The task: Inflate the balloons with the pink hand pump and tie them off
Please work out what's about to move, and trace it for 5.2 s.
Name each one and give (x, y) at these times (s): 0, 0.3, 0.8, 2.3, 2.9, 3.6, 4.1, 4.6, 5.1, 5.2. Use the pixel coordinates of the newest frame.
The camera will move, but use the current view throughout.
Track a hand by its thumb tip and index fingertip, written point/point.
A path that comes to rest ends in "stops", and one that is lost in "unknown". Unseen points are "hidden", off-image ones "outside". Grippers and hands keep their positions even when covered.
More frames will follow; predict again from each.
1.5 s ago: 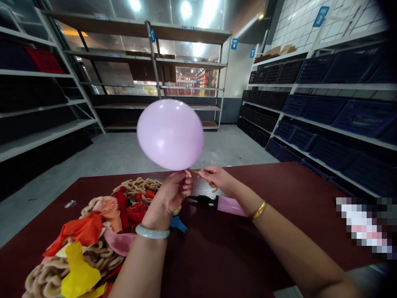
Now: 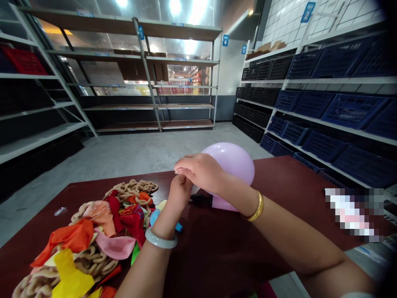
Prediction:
lilac inflated balloon: (231, 164) (175, 129) (210, 134) (222, 165) (217, 164) (197, 160) (201, 160) (203, 160) (216, 162) (215, 161)
short beige string: (179, 171) (176, 170) (187, 175) (198, 172) (194, 170) (192, 170) (197, 171) stops
left hand: (193, 176)/(192, 184) (180, 167)/(177, 175) (190, 173)/(184, 180) (199, 175)/(201, 180) (194, 173)/(194, 179) (191, 173)/(191, 181) (193, 174)/(195, 180) (195, 174)/(196, 180) stops
right hand: (178, 171)/(174, 175) (194, 180)/(193, 190) (182, 175)/(181, 177) (200, 169)/(199, 171) (197, 168)/(196, 171) (196, 169)/(195, 168) (199, 165)/(198, 167) (200, 165)/(198, 167) (196, 167)/(195, 171) (196, 167)/(195, 170)

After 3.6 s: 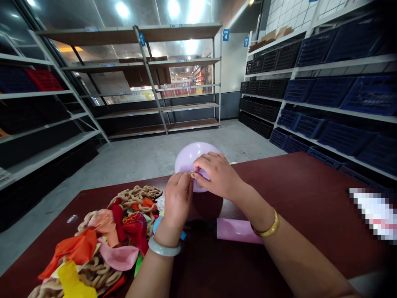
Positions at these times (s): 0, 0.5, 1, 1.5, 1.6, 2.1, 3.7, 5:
lilac inflated balloon: (197, 164) (202, 164) (204, 164) (218, 166) (217, 165) (214, 165) (185, 138) (193, 156)
short beige string: (193, 175) (198, 177) (198, 175) (198, 180) (198, 179) (189, 174) (177, 176) (187, 173)
left hand: (192, 179)/(193, 187) (194, 179)/(196, 186) (196, 179)/(197, 185) (194, 179)/(198, 188) (196, 179)/(200, 187) (186, 174)/(192, 181) (168, 176)/(177, 178) (183, 174)/(189, 182)
right hand: (196, 174)/(195, 173) (199, 170)/(199, 171) (201, 170)/(199, 172) (196, 173)/(195, 177) (196, 172)/(196, 176) (192, 182)/(196, 182) (192, 173)/(194, 179) (195, 173)/(198, 177)

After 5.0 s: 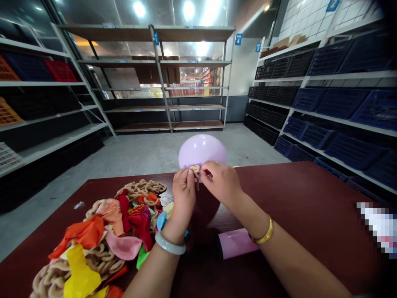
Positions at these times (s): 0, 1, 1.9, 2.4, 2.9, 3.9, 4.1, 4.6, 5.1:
lilac inflated balloon: (202, 155) (204, 143) (209, 153) (205, 153) (200, 156) hidden hidden hidden hidden
short beige string: (195, 171) (187, 179) (186, 182) (187, 166) hidden hidden hidden hidden hidden
pink hand pump: (233, 244) (233, 244) (233, 244) (233, 244) (233, 244) (233, 244) (233, 244) (233, 244) (240, 222)
bright blue balloon: (186, 233) (186, 233) (186, 233) (186, 233) (186, 233) (187, 213) (187, 200) (191, 199) (174, 173)
left hand: (191, 171)/(196, 180) (178, 172)/(183, 179) (179, 172)/(181, 179) (184, 163)/(188, 171) (192, 160)/(192, 164) (159, 207)/(168, 219) (184, 203)/(192, 214) (195, 194)/(198, 192) (176, 171)/(181, 167)
right hand: (204, 171)/(206, 176) (190, 189)/(197, 198) (190, 195)/(197, 204) (192, 199)/(203, 206) (199, 203)/(206, 208) (188, 208)/(188, 210) (191, 201)/(194, 203) (223, 224)/(216, 204) (244, 238)/(240, 215)

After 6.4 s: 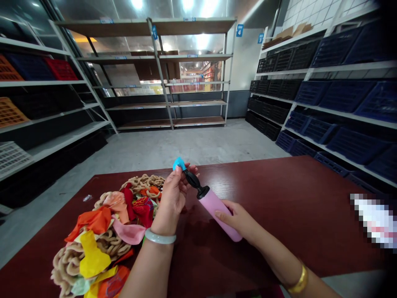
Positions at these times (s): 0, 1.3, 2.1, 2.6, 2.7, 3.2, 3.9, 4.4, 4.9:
pink hand pump: (215, 208) (217, 205) (219, 207) (214, 208) (209, 205) (207, 205) (212, 210) (237, 219) (203, 165)
bright blue balloon: (179, 164) (185, 162) (187, 164) (180, 166) (172, 165) (136, 159) (158, 160) (140, 160) (131, 133)
left hand: (179, 166)/(188, 165) (192, 170)/(191, 172) (197, 174)/(199, 171) (183, 168)/(189, 169) (176, 167)/(182, 169) (150, 165)/(155, 166) (169, 166)/(174, 170) (153, 164)/(159, 167) (155, 140)/(163, 146)
right hand: (214, 213)/(212, 205) (217, 211)/(214, 206) (219, 210)/(215, 204) (214, 214)/(211, 206) (214, 217)/(210, 201) (225, 220)/(219, 198) (227, 227)/(222, 205) (257, 232)/(247, 213) (221, 174)/(214, 162)

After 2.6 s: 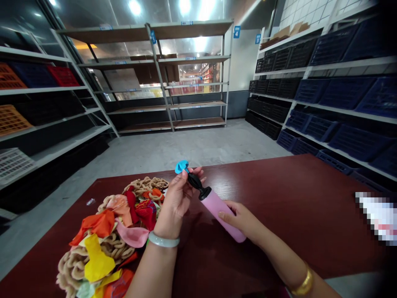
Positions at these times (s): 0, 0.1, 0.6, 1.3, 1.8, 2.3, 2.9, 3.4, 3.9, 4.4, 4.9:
pink hand pump: (217, 209) (212, 207) (210, 207) (214, 211) (239, 220) (205, 166) (219, 165) (209, 164) (225, 161) (213, 164) (223, 163)
bright blue balloon: (182, 167) (174, 166) (139, 162) (161, 162) (143, 162) (133, 137) (121, 145) (150, 145) (122, 147) (151, 149) (119, 147)
left hand: (185, 170)/(191, 170) (178, 169)/(183, 170) (152, 167)/(157, 168) (171, 168)/(176, 172) (155, 166)/(161, 169) (156, 143)/(165, 148) (143, 144)/(150, 148) (171, 146)/(175, 149) (142, 146)/(149, 147) (172, 147)/(175, 151) (145, 146)/(150, 149)
right hand: (217, 215)/(213, 207) (217, 218)/(213, 202) (228, 221)/(221, 199) (230, 228)/(225, 206) (260, 233)/(250, 213) (223, 174)/(215, 163) (236, 162)/(230, 163) (225, 167)/(223, 164) (240, 159)/(236, 160) (230, 163)/(228, 162) (239, 160)/(235, 161)

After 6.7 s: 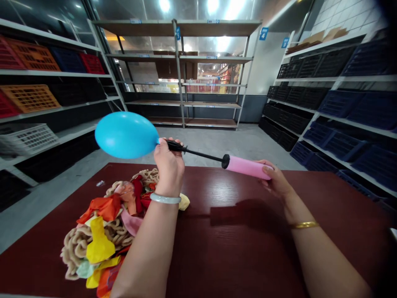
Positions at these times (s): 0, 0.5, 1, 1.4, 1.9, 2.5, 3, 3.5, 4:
pink hand pump: (243, 166) (232, 166) (244, 166) (219, 174) (224, 181) (223, 173) (240, 184) (230, 184) (234, 186)
bright blue balloon: (127, 136) (160, 131) (119, 127) (159, 118) (109, 130) (178, 127) (153, 129) (160, 136) (156, 141)
left hand: (162, 136)/(166, 140) (192, 143)/(194, 149) (161, 134)/(166, 139) (191, 137)/(193, 142) (151, 133)/(156, 138) (194, 144)/(195, 149) (177, 141)/(181, 146) (183, 149)/(185, 154) (184, 151)/(185, 156)
right hand: (262, 166)/(256, 165) (248, 168)/(245, 168) (262, 166)/(255, 165) (226, 186)/(223, 171) (234, 188)/(225, 171) (232, 181)/(226, 166) (251, 192)/(240, 175) (242, 189)/(231, 175) (244, 188)/(233, 175)

